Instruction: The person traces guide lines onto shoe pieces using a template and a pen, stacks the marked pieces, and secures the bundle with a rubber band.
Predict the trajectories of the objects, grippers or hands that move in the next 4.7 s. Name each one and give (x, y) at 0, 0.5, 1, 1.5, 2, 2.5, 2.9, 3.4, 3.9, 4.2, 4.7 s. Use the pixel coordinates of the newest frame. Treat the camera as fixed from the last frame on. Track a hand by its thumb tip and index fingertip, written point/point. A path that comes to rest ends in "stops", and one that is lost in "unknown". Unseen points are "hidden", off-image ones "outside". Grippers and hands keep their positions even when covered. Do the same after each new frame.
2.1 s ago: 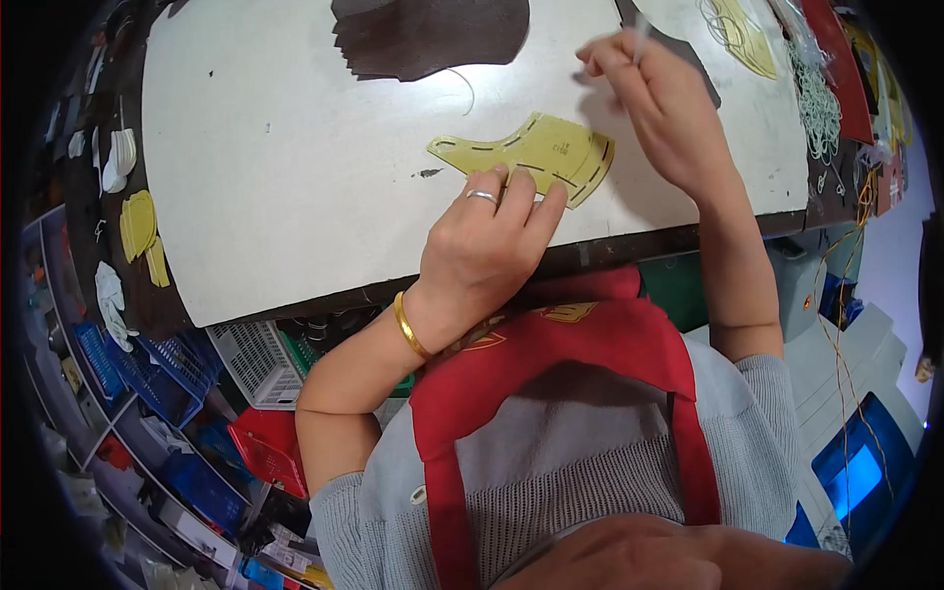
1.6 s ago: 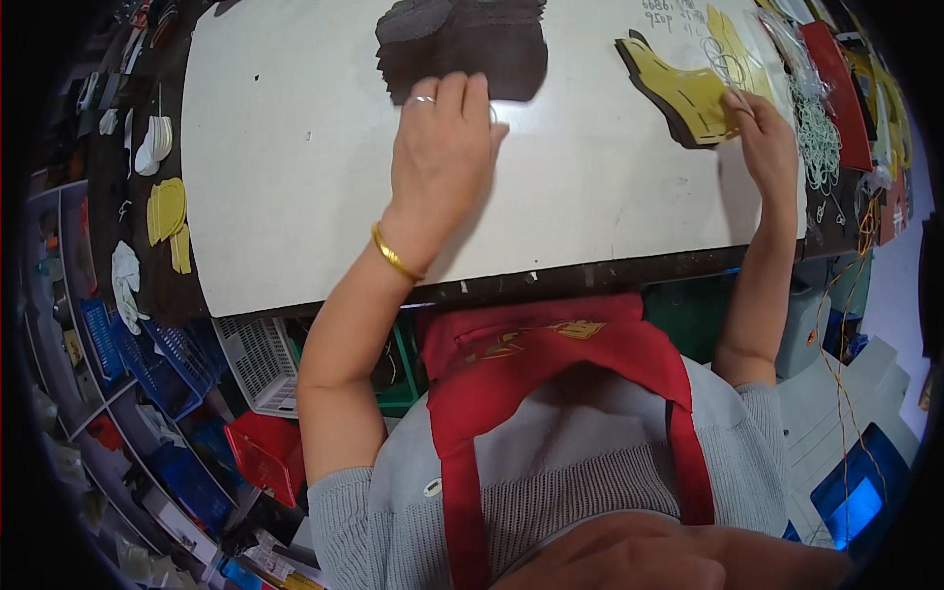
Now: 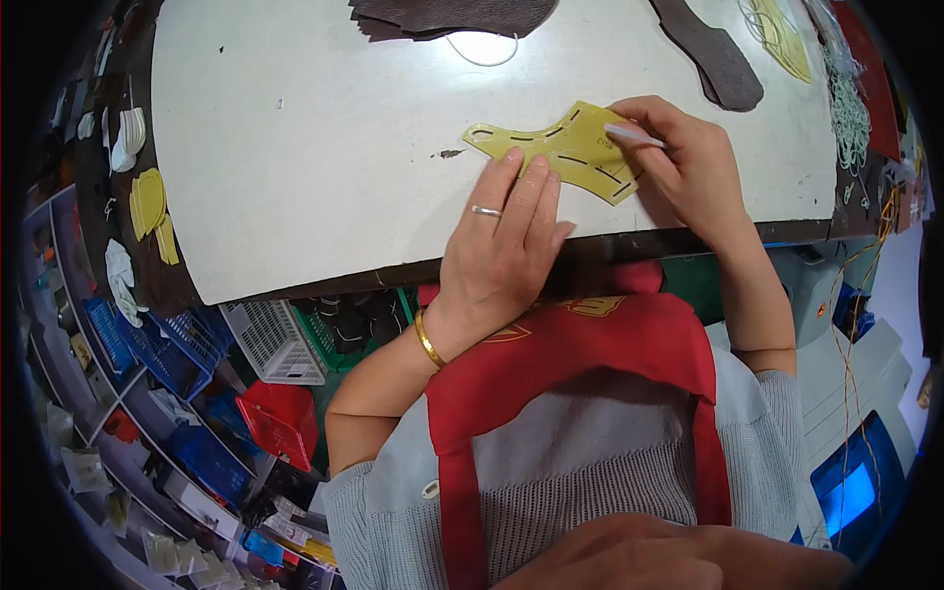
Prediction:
yellow slotted template: (563, 150) (571, 150) (562, 148) (489, 139) (569, 149) (572, 150) (568, 143) (705, 53) (626, 102) (557, 143) (556, 144)
thin white pen: (634, 136) (657, 140) (681, 76) (556, 121) (687, 109) (726, 154) (758, 109) (782, 71) (744, 99) (632, 119) (641, 99)
brown leather shoe piece: hidden hidden hidden hidden hidden hidden hidden (711, 96) (718, 53) stops
brown leather shoe piece: hidden hidden hidden hidden hidden hidden hidden outside (563, 146) (553, 108) hidden
left hand: (557, 224)/(552, 177) (537, 209)/(582, 170) (580, 241)/(583, 179) (588, 231)/(590, 182) (582, 242)/(595, 183) (574, 240)/(593, 184) (571, 230)/(593, 186) (494, 54)/(519, 15) (544, 195)/(559, 168) (549, 222)/(542, 169) (526, 199)/(533, 156)
right hand: (618, 132)/(616, 111) (638, 136)/(641, 125) (591, 92)/(592, 93) (494, 133)/(517, 117) (599, 114)/(612, 107) (672, 139)/(669, 145) (620, 187)/(623, 182) (754, 56)/(745, 54) (692, 81)/(680, 72) (603, 111)/(599, 101) (620, 110)/(621, 89)

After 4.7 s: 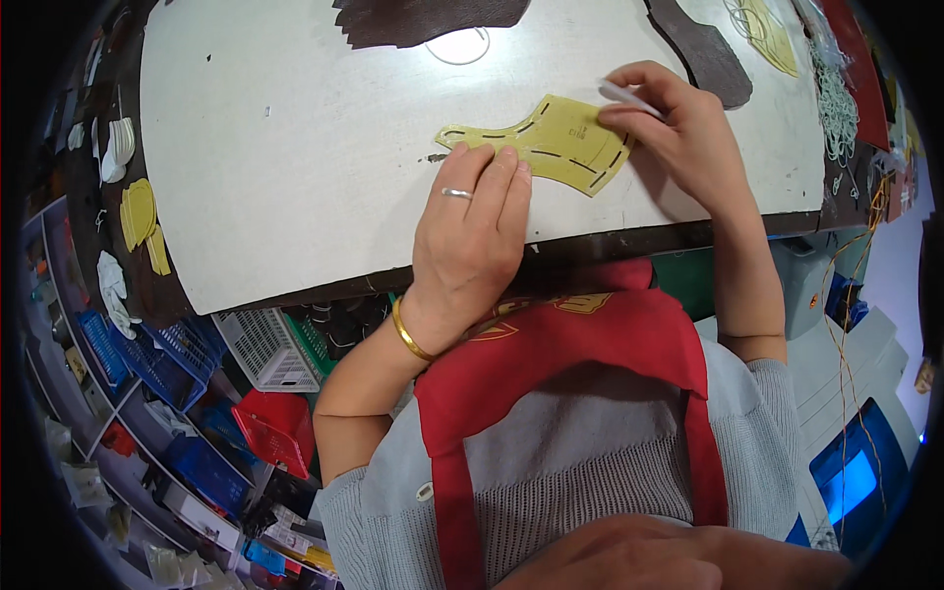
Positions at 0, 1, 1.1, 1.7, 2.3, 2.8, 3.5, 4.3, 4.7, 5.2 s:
yellow slotted template: (546, 145) (458, 138) (458, 138) (543, 143) (551, 143) (549, 138) (639, 57) (776, 80) (752, 78) (731, 56)
thin white pen: (630, 99) (514, 85) (513, 88) (606, 88) (709, 154) (732, 116) (757, 70) (654, 193) (657, 158) (659, 123)
white rubber band: (457, 46) (457, 46) (457, 46) (457, 46) (457, 46) (457, 46) (457, 46) (537, 111) (570, 143) (658, 244)
left hand: (517, 200)/(523, 157) (545, 212)/(547, 177) (548, 214)/(548, 179) (543, 208)/(552, 170) (540, 210)/(567, 173) (537, 201)/(568, 166) (531, 197)/(537, 179) (569, 180)/(619, 161) (543, 159)/(561, 141) (634, 221)/(649, 206)
right hand: (608, 109)/(610, 89) (466, 110)/(483, 119) (462, 117)/(480, 120) (560, 96)/(573, 81) (619, 153)/(633, 145) (639, 86)/(625, 89) (715, 50)/(704, 37) (819, 75)/(805, 56) (784, 57)/(767, 48) (776, 34)/(757, 27)

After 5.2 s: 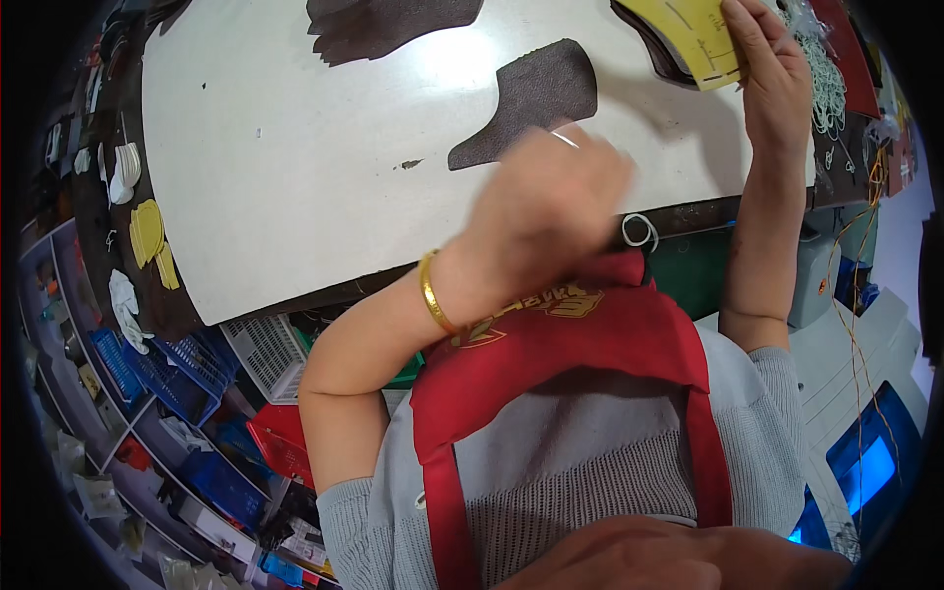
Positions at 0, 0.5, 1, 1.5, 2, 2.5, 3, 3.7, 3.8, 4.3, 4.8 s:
yellow slotted template: (690, 32) (531, 122) (509, 128) (514, 127) (496, 128) (481, 130) (489, 121) (515, 122) (511, 121) (708, 18) (515, 118)
thin white pen: (619, 108) (620, 81) (576, 112) (603, 105) (577, 54) (513, 94) (577, 124) (656, 76) (608, 45) (785, 47) (568, 70)
brown leather shoe piece: (534, 97) (464, 141) hidden hidden hidden hidden hidden hidden hidden (661, 42) (641, 1)
left hand: (605, 207)/(618, 191) (514, 218)/(520, 169) (520, 207)/(503, 148) (508, 198)/(536, 165) (539, 224)/(543, 170) (542, 224)/(541, 175) (542, 225)/(546, 169) (527, 200)/(531, 167) (519, 183)/(526, 160) (499, 140)/(485, 93) (535, 217)/(507, 147)
right hand: (731, 2)/outside (572, 84)/(564, 81) (550, 102)/(551, 90) (571, 107)/(584, 104) (496, 86)/(495, 79) (463, 109)/(483, 86) (520, 137)/(545, 127) (605, 86)/(591, 86) (592, 67)/(581, 65) (739, 33)/(730, 25) (542, 79)/(543, 72)

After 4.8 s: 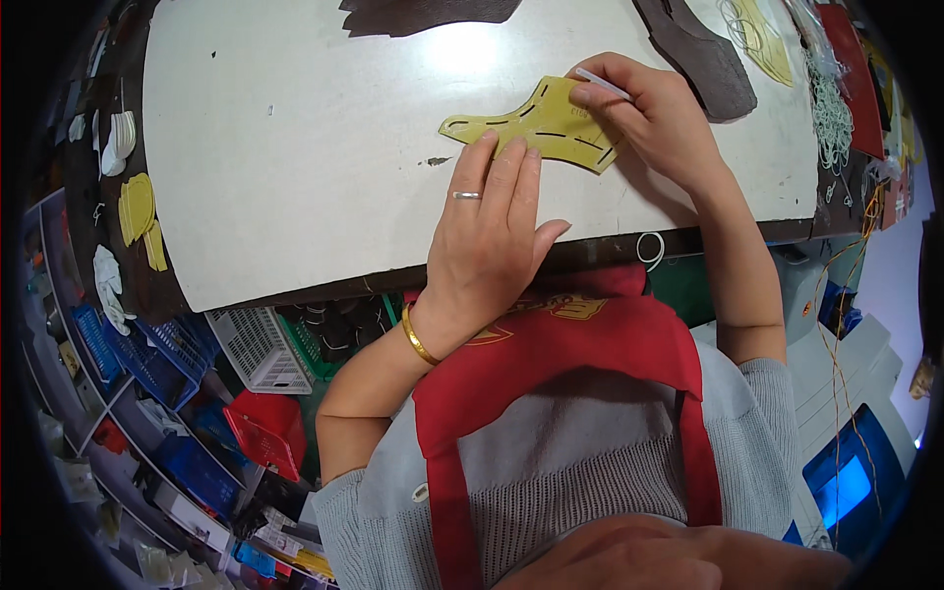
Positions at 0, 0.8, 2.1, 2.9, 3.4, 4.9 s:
yellow slotted template: (543, 125) (548, 120) (549, 123) (597, 79) (569, 122) (460, 129)
thin white pen: (602, 84) (654, 54) (717, 105) (684, 97) (667, 93) (511, 72)
brown leather shoe piece: hidden hidden hidden (630, 128) (706, 56) (706, 56)
brown leather shoe piece: hidden hidden hidden outside (500, 137) hidden
left hand: (551, 227)/(533, 154) (550, 201)/(562, 153) (563, 222)/(575, 160) (532, 146)/(543, 109) (547, 223)/(547, 164) (558, 202)/(564, 156)
right hand: (576, 89)/(575, 81) (627, 64)/(630, 53) (630, 103)/(639, 101) (661, 72)/(652, 56) (625, 88)/(619, 78) (457, 111)/(467, 100)

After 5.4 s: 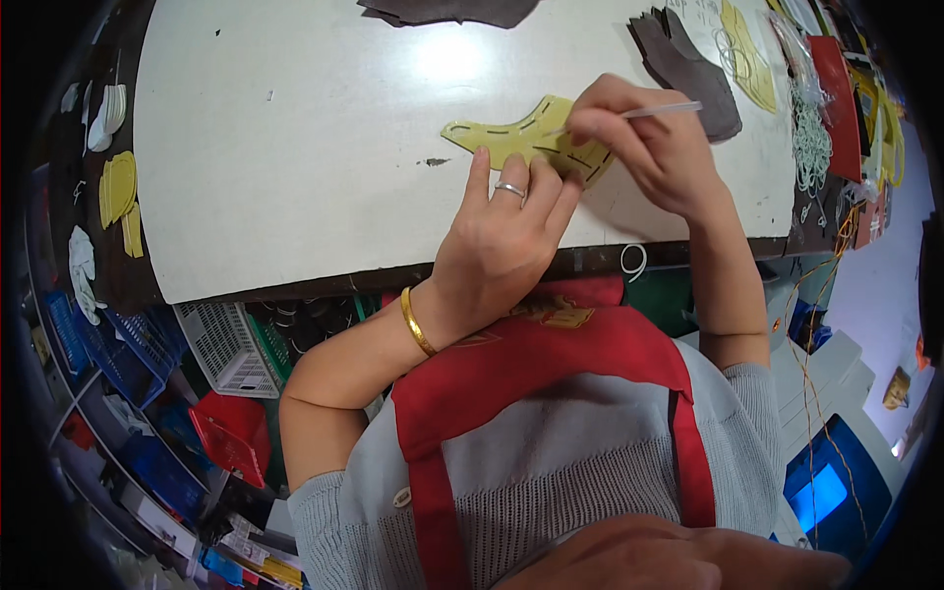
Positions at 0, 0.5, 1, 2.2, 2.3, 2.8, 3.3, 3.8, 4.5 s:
yellow slotted template: (528, 137) (540, 136) (545, 134) (528, 136) (528, 135) (530, 138) (532, 134) (451, 136) (524, 137)
thin white pen: (649, 111) (683, 128) (613, 65) (590, 112) (587, 108) (611, 120) (659, 58) (514, 109) (614, 144)
left hand: (543, 215)/(562, 171) (542, 206)/(570, 173) (531, 190)/(562, 163) (529, 229)/(519, 165) (525, 219)/(519, 163) (516, 198)/(550, 163) (527, 209)/(549, 164) (533, 212)/(555, 160) (532, 207)/(547, 166)
right hand: (567, 115)/(574, 117) (630, 113)/(636, 122) (606, 85)/(596, 78) (569, 109)/(570, 98) (573, 106)/(575, 94) (596, 123)/(602, 115) (591, 84)/(580, 75) (475, 127)/(491, 116) (556, 144)/(576, 138)

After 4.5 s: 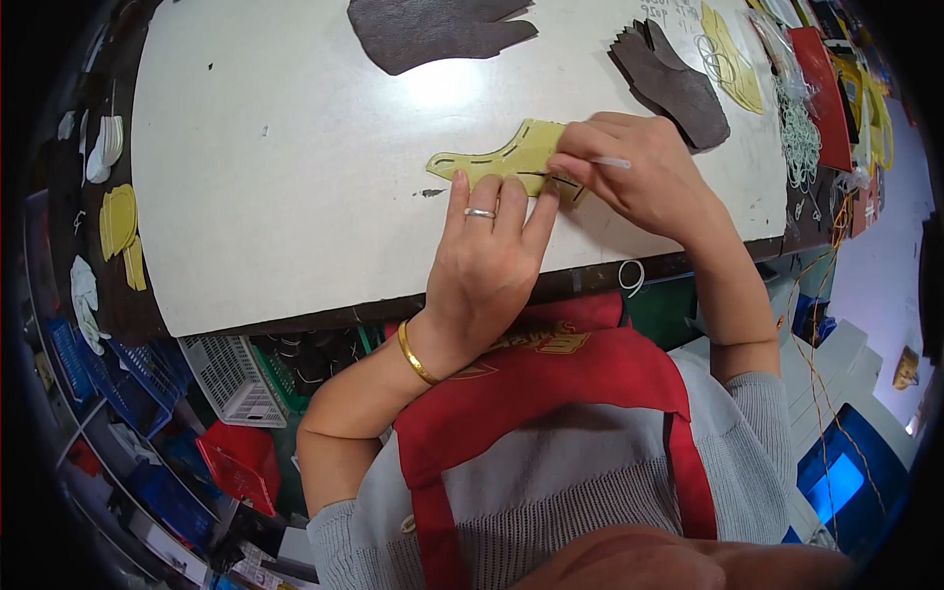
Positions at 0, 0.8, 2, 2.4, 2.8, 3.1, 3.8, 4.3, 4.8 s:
yellow slotted template: (516, 161) (522, 154) (611, 71) (602, 141) (640, 110) (639, 110) (548, 174) (520, 170) (531, 174)
thin white pen: (605, 162) (635, 147) hidden (622, 134) (656, 103) (677, 103) (602, 134) (570, 153) (632, 148)
brown leather shoe piece: hidden hidden outside (473, 13) (501, 61) (467, 104) (476, 167) (565, 213) (576, 214)
stack of brown leather pieces: (435, 29) (435, 29) (435, 29) outside (511, 44) (480, 76) stops
left hand: (528, 229)/(541, 189) (520, 218)/(549, 184) (631, 49)/outside (486, 67)/outside (477, 132)/(466, 10) (443, 151)/(467, 113) (507, 245)/(514, 220) (514, 238)/(530, 207) (511, 227)/(545, 196)
right hand: (548, 167)/(567, 159) (579, 161)/(588, 163) unknown

